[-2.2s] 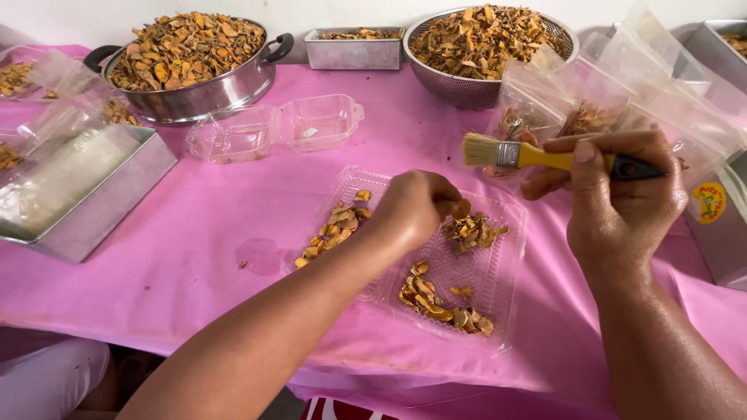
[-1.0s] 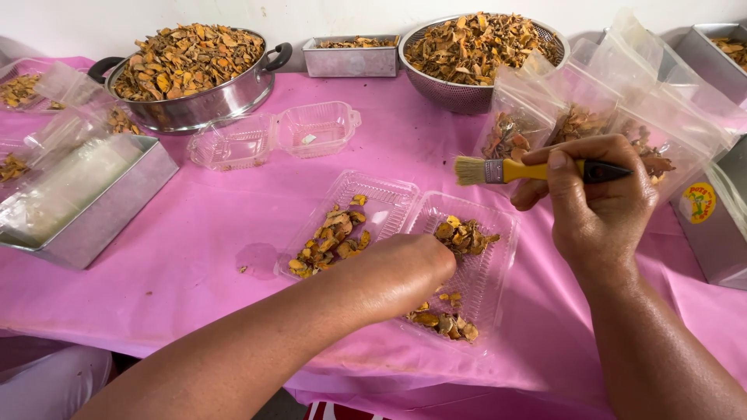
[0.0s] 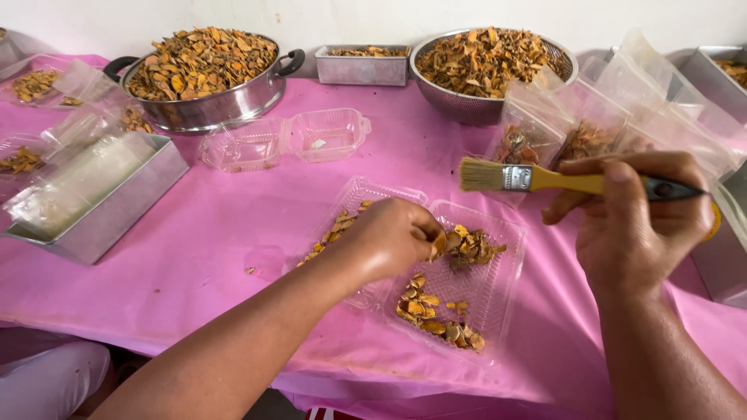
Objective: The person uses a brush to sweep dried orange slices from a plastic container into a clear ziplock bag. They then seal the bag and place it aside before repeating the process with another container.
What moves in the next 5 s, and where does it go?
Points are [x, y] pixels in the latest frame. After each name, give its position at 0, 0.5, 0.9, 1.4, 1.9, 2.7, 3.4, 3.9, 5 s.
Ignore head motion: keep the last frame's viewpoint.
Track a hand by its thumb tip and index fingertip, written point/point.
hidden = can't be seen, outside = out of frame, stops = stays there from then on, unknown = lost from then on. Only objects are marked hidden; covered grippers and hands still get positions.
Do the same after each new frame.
yellow-handled paintbrush: [572, 182] [520, 209] [540, 190] [584, 163] [585, 163] [575, 170] [544, 185] [540, 197] [568, 177]
dried orange slice: [438, 245] [430, 207] [434, 217] [476, 211] hidden hidden hidden hidden hidden
dried orange slice: hidden hidden hidden hidden hidden [458, 269] [434, 244] [436, 243] hidden
left hand: [439, 255]/[448, 247] [430, 223]/[427, 204] [438, 229]/[425, 194] [476, 210]/[478, 204] [461, 305]/[473, 309] [455, 276]/[462, 273] [431, 244]/[438, 241] [434, 235]/[439, 233] [434, 292]/[441, 304]
right hand: [610, 166]/[618, 181] [544, 190]/[527, 198] [572, 166]/[569, 182] [632, 146]/[635, 163] [631, 148]/[626, 164] [625, 152]/[623, 168] [587, 167]/[588, 172] [580, 171]/[578, 182] [598, 152]/[604, 161]

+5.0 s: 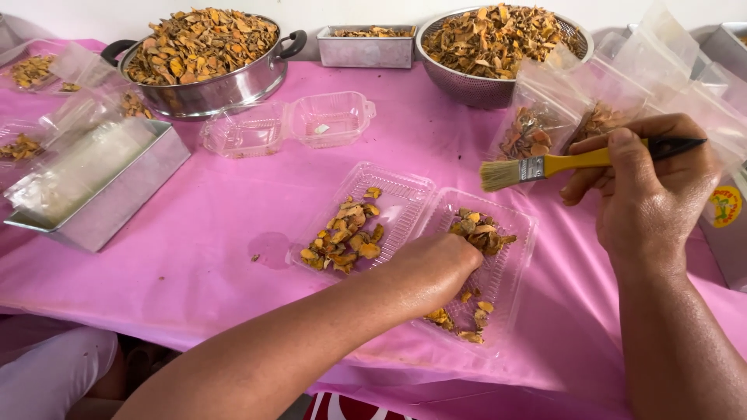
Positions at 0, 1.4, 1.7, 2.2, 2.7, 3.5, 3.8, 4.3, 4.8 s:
yellow-handled paintbrush: [584, 160] [575, 170] [542, 182] [553, 175] [571, 175] [565, 187] [616, 160] [614, 159] [600, 162]
dried orange slice: hidden hidden hidden [454, 256] [460, 209] [455, 213] [476, 190] hidden hidden
left hand: [440, 279]/[448, 291] [398, 284]/[412, 303] [411, 292]/[429, 314] [424, 255]/[472, 246] [454, 206]/[455, 176] [455, 208]/[451, 186] [474, 188]/[475, 169] [427, 273]/[447, 292] [423, 277]/[440, 292]
right hand: [617, 132]/[623, 142] [599, 141]/[604, 153] [551, 158]/[552, 167] [564, 153]/[566, 162] [614, 154]/[608, 168] [601, 153]/[603, 161] [662, 128]/[666, 138] [656, 127]/[661, 139] [642, 129]/[640, 146]

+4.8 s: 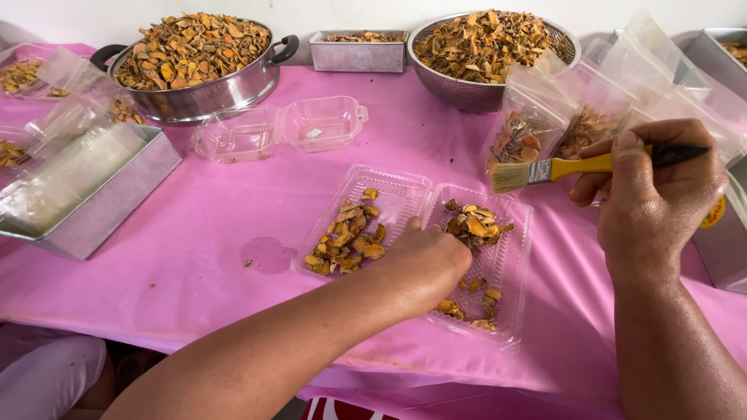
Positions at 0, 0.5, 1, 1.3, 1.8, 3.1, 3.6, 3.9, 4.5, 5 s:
yellow-handled paintbrush: [589, 165] [552, 196] [590, 163] [590, 165] [582, 170] [587, 168] [574, 173] [569, 175] [556, 199] [535, 192]
large clear clamshell container with dried slices: [417, 250] [417, 250] [417, 250] [417, 250] [417, 250] [417, 250] [417, 250] [422, 259] [422, 270] [418, 261]
left hand: [418, 280]/[434, 295] [437, 216]/[435, 186] [478, 215]/[493, 197] [420, 272]/[429, 292] [421, 275]/[434, 291] [442, 246]/[485, 235] [458, 304]/[465, 308] [462, 311]/[470, 323] [452, 320]/[462, 336] [457, 336]/[484, 361]
right hand: [629, 133]/[627, 149] [593, 175]/[589, 177] [630, 135]/[638, 147] [630, 137]/[636, 147] [618, 145]/[629, 151] [623, 149]/[629, 161] [602, 155]/[604, 165] [596, 157]/[595, 167] [567, 165]/[568, 171] [546, 163]/[545, 167]

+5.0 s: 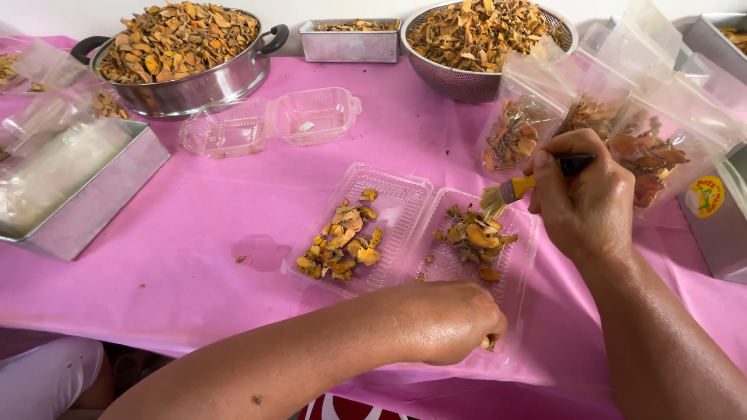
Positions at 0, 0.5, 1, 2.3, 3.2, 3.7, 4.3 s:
yellow-handled paintbrush: [532, 182] [532, 182] [530, 183] [529, 181] [534, 203] [555, 191] [591, 152]
pinch of dried orange slices: hidden hidden hidden hidden [437, 196] [441, 199] [484, 208]
left hand: [454, 330]/[482, 354] [432, 321]/[494, 340] [440, 310]/[479, 345] [475, 325]/[477, 333] [439, 207]/[440, 196] [443, 211]/[445, 200] [468, 211]/[489, 221]
right hand: [544, 152]/[543, 157] [543, 156]/[544, 156] [542, 157]/[544, 157] [541, 156]/[542, 157] [560, 169]/[550, 176] [603, 154]/[600, 161] [635, 117]/[636, 131]

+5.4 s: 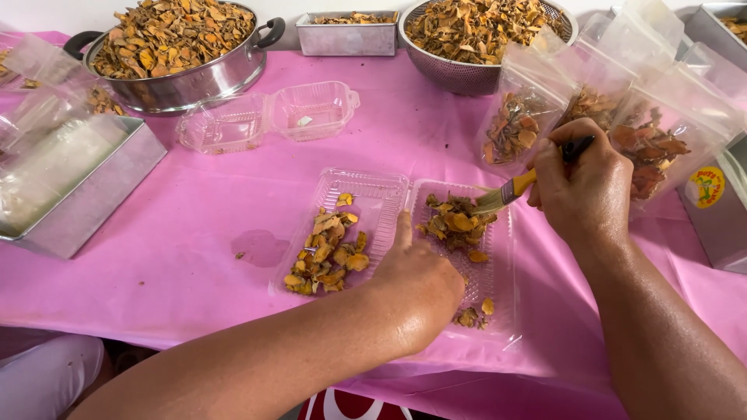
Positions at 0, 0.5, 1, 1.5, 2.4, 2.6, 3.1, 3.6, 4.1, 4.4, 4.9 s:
yellow-handled paintbrush: [530, 177] [528, 179] [528, 180] [527, 181] [525, 180] [525, 180] [526, 181] [524, 181] [529, 177] [561, 166] [556, 185]
pinch of dried orange slices: hidden hidden hidden hidden [468, 313] [468, 313] [475, 321] [472, 322] [470, 322] [465, 255] [441, 221]
left hand: [401, 329]/[425, 314] [441, 281]/[459, 291] [444, 295]/[467, 315] [449, 287]/[469, 301] [411, 291]/[426, 306] [441, 302]/[481, 304] [462, 317]/[483, 327] [471, 307]/[511, 321] [455, 325]/[454, 308] [470, 273]/[478, 256] [445, 222]/[445, 209]
right hand: [546, 143]/[548, 150] [546, 144]/[546, 152] [545, 146]/[546, 151] [544, 146]/[545, 149] [540, 147]/[542, 151] [541, 150]/[540, 151] [540, 149]/[541, 151] [535, 148]/[538, 150] [541, 146]/[545, 152] [589, 129]/[594, 140] [602, 148]/[600, 154]

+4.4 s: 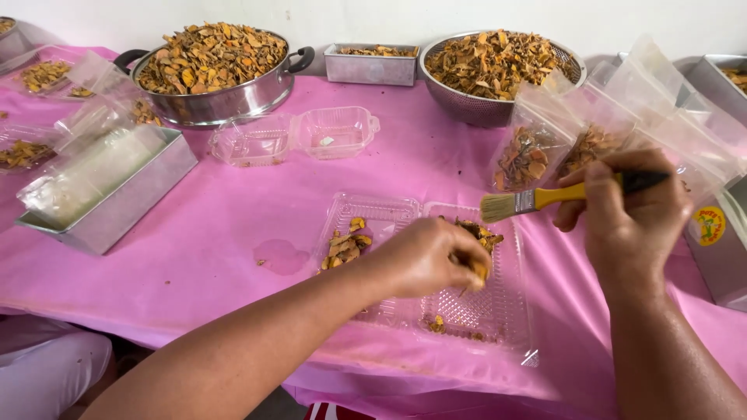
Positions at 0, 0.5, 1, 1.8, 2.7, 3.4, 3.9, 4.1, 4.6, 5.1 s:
yellow-handled paintbrush: [567, 194] [563, 210] [548, 211] [598, 181] [596, 181] [561, 192] [601, 177] [593, 180] [523, 213] [523, 215]
large clear clamshell container with dried slices: [420, 272] [420, 272] [420, 272] [420, 272] [420, 272] [420, 272] [420, 272] [420, 272] [411, 271] [405, 265]
pinch of dried orange slices: [476, 270] [454, 238] [455, 242] [488, 220] hidden hidden hidden hidden hidden hidden
left hand: [480, 289]/[488, 274] [457, 241]/[457, 228] [463, 254]/[462, 237] [476, 217]/[507, 210] [459, 322]/[459, 319] [459, 213]/[462, 208] [461, 211]/[462, 209] [429, 226]/[443, 233] [422, 302]/[437, 293] [416, 292]/[430, 284]
right hand: [594, 162]/[597, 172] [605, 179]/[603, 184] [573, 179]/[572, 191] [638, 152]/[638, 163] [636, 152]/[635, 165] [597, 165]/[601, 172] [642, 150]/[645, 162] [630, 151]/[630, 161] [532, 189]/[534, 192] [535, 194]/[534, 194]

